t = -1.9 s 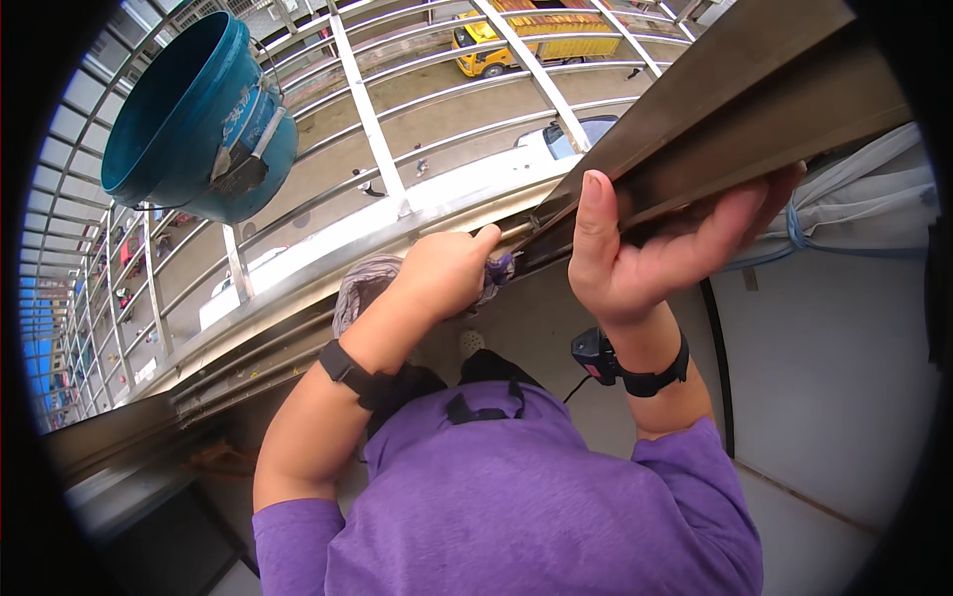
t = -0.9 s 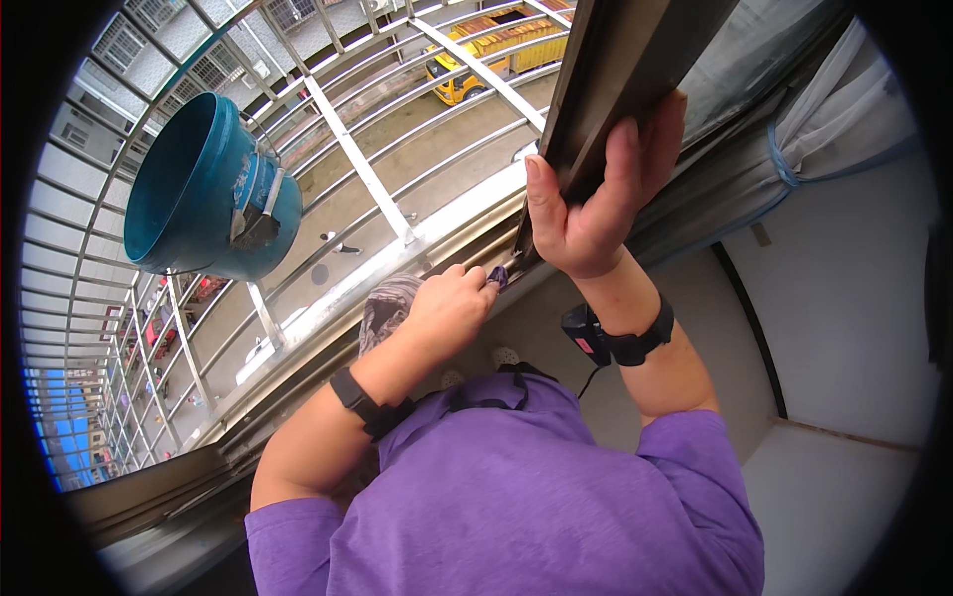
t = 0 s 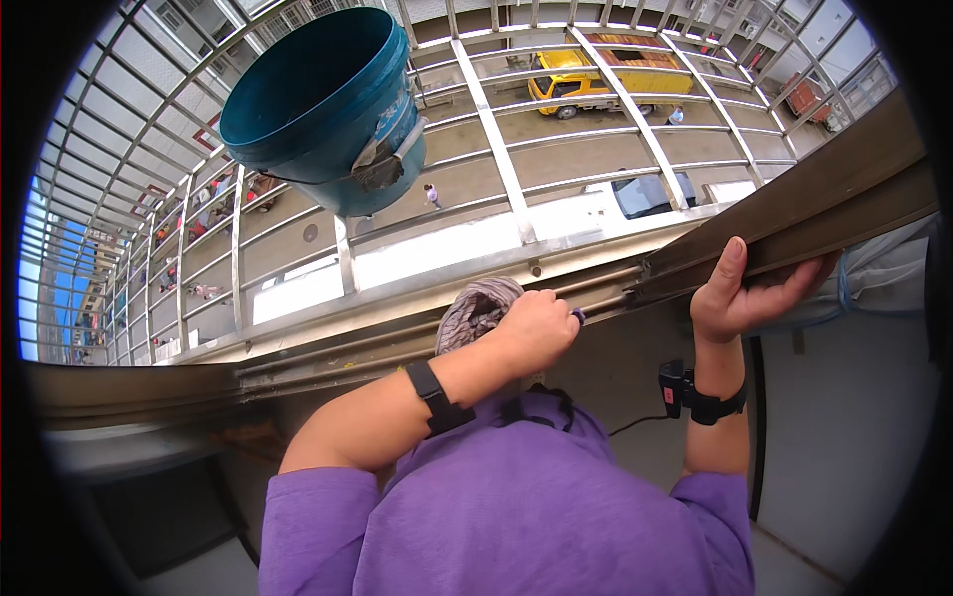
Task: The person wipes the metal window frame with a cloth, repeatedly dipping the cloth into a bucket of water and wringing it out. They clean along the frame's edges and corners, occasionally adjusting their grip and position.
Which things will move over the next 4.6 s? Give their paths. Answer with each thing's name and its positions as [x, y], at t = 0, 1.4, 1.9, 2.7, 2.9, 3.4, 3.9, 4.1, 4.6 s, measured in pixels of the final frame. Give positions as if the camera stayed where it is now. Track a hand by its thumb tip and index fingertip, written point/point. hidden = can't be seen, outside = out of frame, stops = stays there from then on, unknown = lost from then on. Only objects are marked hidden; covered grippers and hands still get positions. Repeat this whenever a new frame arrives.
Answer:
grey striped cloth with purple trim: [476, 310] [453, 314] [441, 324] [478, 303] [464, 290] [504, 273] [500, 268] [506, 269] [536, 287]
left hand: [558, 336]/[556, 327] [533, 349]/[535, 339] [520, 344]/[523, 337] [583, 298]/[590, 283] [551, 283]/[561, 275] [592, 284]/[588, 281] [604, 269]/[596, 262] [614, 262]/[605, 244] [486, 280]/[471, 293]
right hand: [739, 234]/[825, 240] [720, 240]/[807, 241] [727, 301]/[763, 289] [586, 347]/[577, 319] [572, 353]/[560, 318] [570, 354]/[555, 322] [568, 351]/[553, 320] [572, 349]/[557, 318] [581, 351]/[575, 318]

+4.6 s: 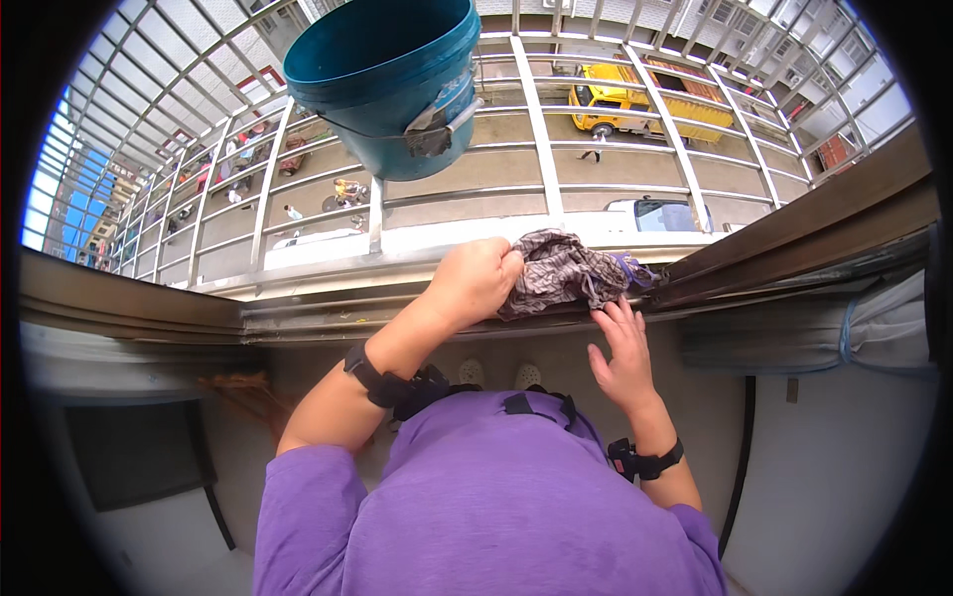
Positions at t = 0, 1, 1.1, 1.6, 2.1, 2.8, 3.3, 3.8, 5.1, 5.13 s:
grey striped cloth with purple trim: [566, 274] [504, 267] [506, 257] [417, 258] [366, 272] [523, 257] [516, 258] [500, 262] [435, 256] [433, 255]
left hand: [522, 258]/[502, 269] [480, 304]/[467, 267] [495, 290]/[461, 232] [391, 267]/[389, 221] [491, 318]/[499, 280] [636, 272]/[636, 260] [616, 280]/[617, 271] [584, 293]/[583, 288] [441, 300]/[454, 291] [443, 300]/[454, 293]
right hand: [593, 348]/[594, 315] [542, 235]/[523, 208] [538, 254]/[507, 225] [565, 264]/[562, 228] [508, 311]/[485, 291] [729, 305]/[768, 294] [698, 266]/[772, 268] [699, 277]/[772, 280] [723, 281]/[795, 291] [722, 281]/[795, 291]

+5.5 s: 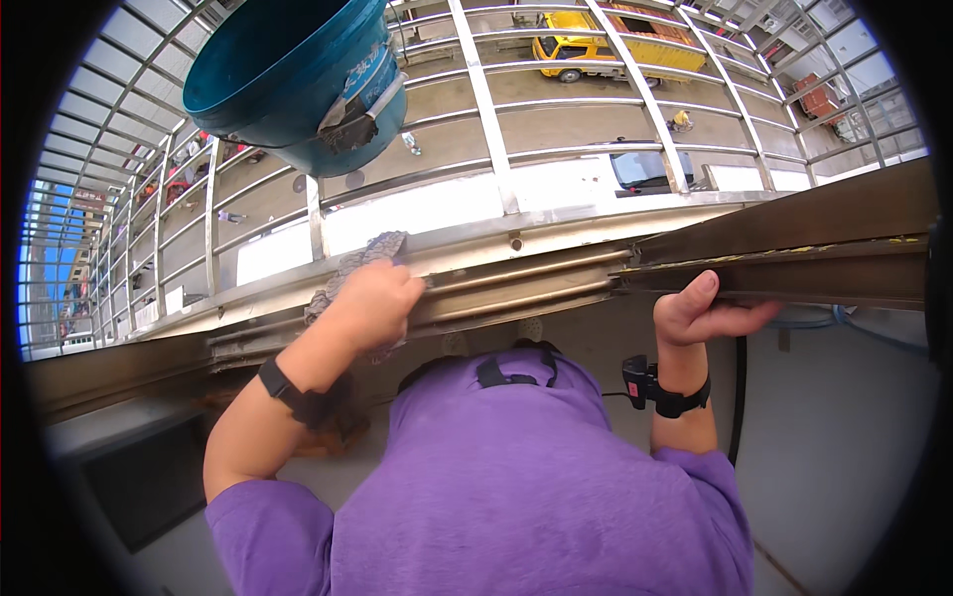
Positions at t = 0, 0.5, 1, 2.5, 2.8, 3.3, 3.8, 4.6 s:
grey striped cloth with purple trim: [357, 268] [315, 256] [452, 269] [445, 279] [461, 278] [459, 278] [421, 298] [437, 285]
left hand: [395, 306]/[399, 297] [346, 309]/[351, 300] [599, 275]/[603, 260] [540, 301]/[542, 292] [592, 284]/[593, 272] [571, 299]/[577, 288] [526, 311]/[526, 302] [578, 285]/[579, 273]
right hand: [705, 273]/[790, 282] [692, 277]/[779, 280] [682, 272]/[772, 280] [698, 285]/[791, 298] [688, 282]/[785, 284] [688, 283]/[765, 270] [697, 284]/[781, 281] [707, 267]/[791, 271]

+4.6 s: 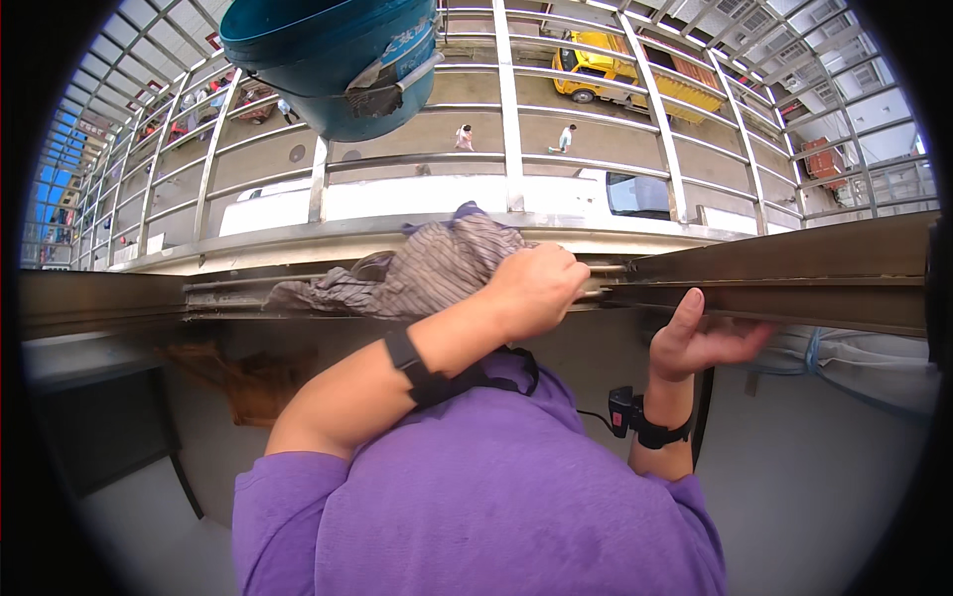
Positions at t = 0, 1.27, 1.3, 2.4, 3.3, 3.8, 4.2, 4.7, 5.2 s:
grey striped cloth with purple trim: [429, 270] [216, 283] [233, 279] [260, 270] [241, 270] [379, 284] [362, 264] [437, 222] [468, 246]
left hand: [571, 292]/[574, 280] [278, 275]/[279, 266] [309, 275]/[309, 263] [281, 297]/[287, 290] [176, 232]/[187, 218] [251, 223]/[274, 190] [257, 290]/[248, 289] [270, 232]/[272, 225] [268, 267]/[267, 264]
right hand: [700, 292]/[779, 308] [513, 268]/[515, 263] [514, 268]/[516, 263] [526, 265]/[525, 264] [577, 340]/[576, 336] [548, 342]/[544, 337] [431, 307]/[452, 259] [650, 191]/[656, 183] [383, 291]/[365, 271]

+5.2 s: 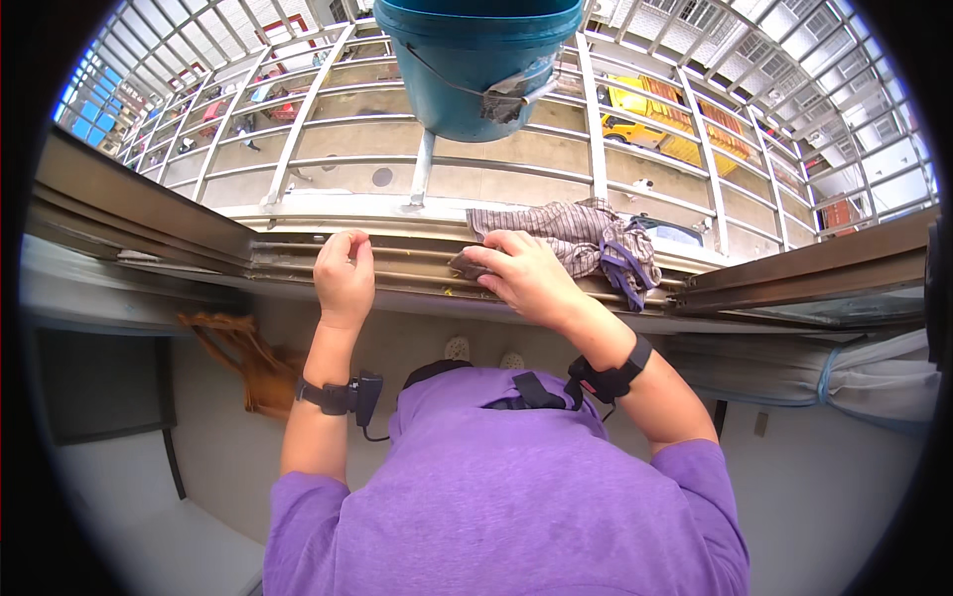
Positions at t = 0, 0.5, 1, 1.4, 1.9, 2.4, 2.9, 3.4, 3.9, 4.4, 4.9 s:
grey striped cloth with purple trim: [581, 243] [548, 235] [527, 228] [494, 229] [494, 234] [511, 230] [526, 226] [520, 238] [551, 228] [558, 223] [549, 218]
left hand: [362, 239]/[362, 236] [350, 255]/[351, 251] [351, 258]/[351, 255] [332, 256]/[329, 258] [316, 363]/[312, 362] [292, 391]/[288, 390] [284, 370]/[279, 369] [316, 354]/[313, 350] [370, 336]/[368, 333] [391, 339]/[392, 338] [349, 276]/[347, 274]
right hand: [485, 277]/[473, 256] [485, 277]/[477, 269] [481, 284]/[477, 277] [405, 272]/[404, 267] [404, 270]/[401, 267] [505, 277]/[499, 270] [555, 283]/[548, 279] [449, 292]/[450, 286] [578, 277]/[573, 276] [516, 252]/[502, 238] [505, 251]/[506, 243]

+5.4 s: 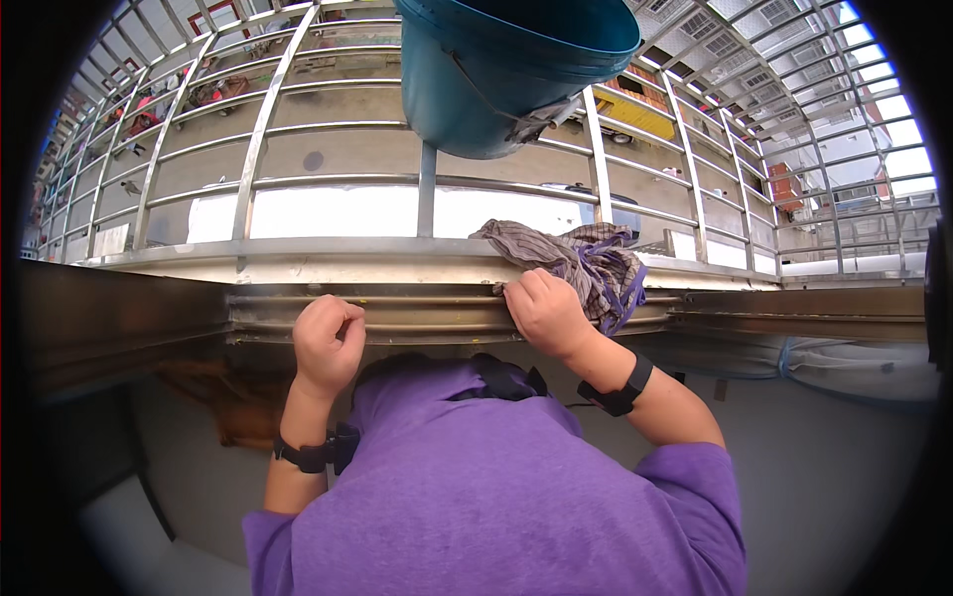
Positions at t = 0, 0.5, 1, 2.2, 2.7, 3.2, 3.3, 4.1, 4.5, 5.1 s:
grey striped cloth with purple trim: [575, 264] [574, 266] [572, 265] [542, 266] [524, 269] [523, 261] [511, 270] [481, 265] [487, 265] [531, 258]
left hand: [355, 314]/[356, 317] [358, 315]/[360, 314] [363, 318]/[365, 314] [355, 321]/[356, 318] [357, 324]/[357, 322] [348, 325]/[346, 324] [343, 321]/[343, 326] [335, 325]/[332, 327] stops
right hand: [512, 305]/[510, 295] [540, 320]/[535, 304] [525, 311]/[521, 293] [460, 307]/[455, 300] [403, 305]/[397, 298] [485, 303]/[478, 297] [410, 304]/[406, 298] [402, 296]/[394, 290] [410, 301]/[405, 296] [564, 303]/[557, 297]

